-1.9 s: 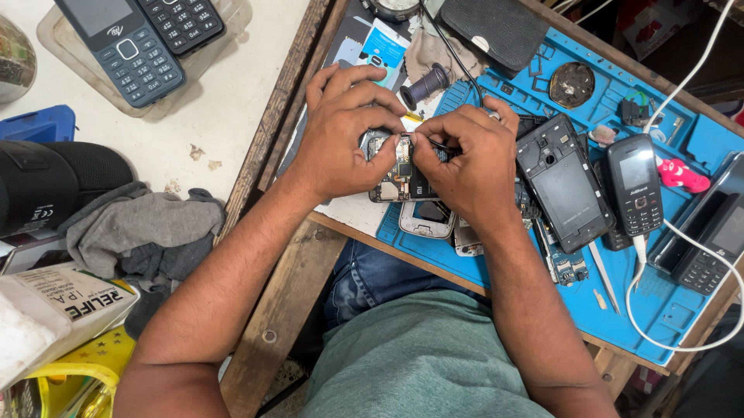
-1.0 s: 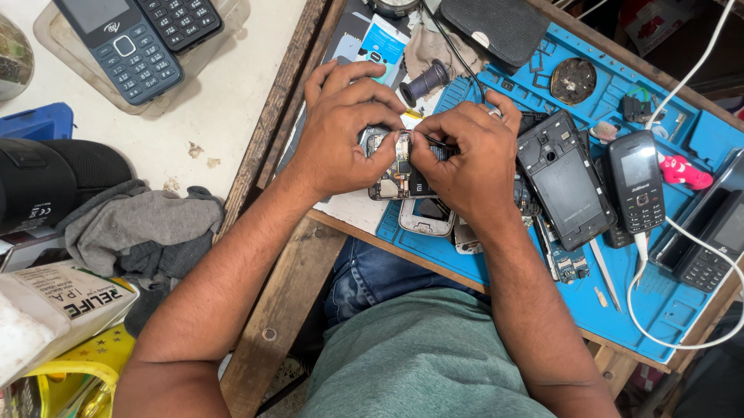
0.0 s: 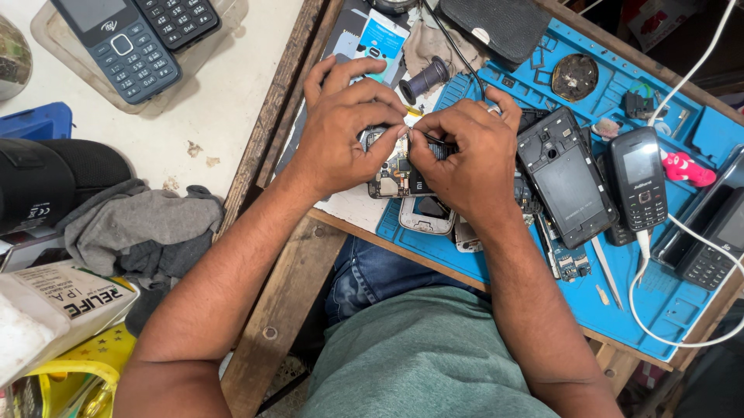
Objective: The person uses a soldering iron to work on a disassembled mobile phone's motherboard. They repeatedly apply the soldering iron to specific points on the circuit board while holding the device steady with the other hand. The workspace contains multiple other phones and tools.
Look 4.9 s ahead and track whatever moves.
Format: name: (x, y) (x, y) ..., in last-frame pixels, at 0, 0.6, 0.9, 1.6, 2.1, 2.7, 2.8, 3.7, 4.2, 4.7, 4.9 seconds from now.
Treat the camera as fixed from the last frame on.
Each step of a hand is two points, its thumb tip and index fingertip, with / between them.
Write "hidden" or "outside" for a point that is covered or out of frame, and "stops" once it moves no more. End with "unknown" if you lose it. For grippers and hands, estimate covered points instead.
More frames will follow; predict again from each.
thin black wire: (410, 128) (427, 135) (428, 133) (428, 141) (430, 142) (421, 138) (419, 137) (410, 137) stops
right hand: (410, 137)/(420, 134) (452, 117)/(450, 112) (457, 117)/(458, 110) (459, 148)/(462, 139) (459, 156)/(466, 143) (426, 163)/(442, 138) (420, 160)/(433, 136) (413, 149)/(417, 132) (411, 153)/(415, 126) stops

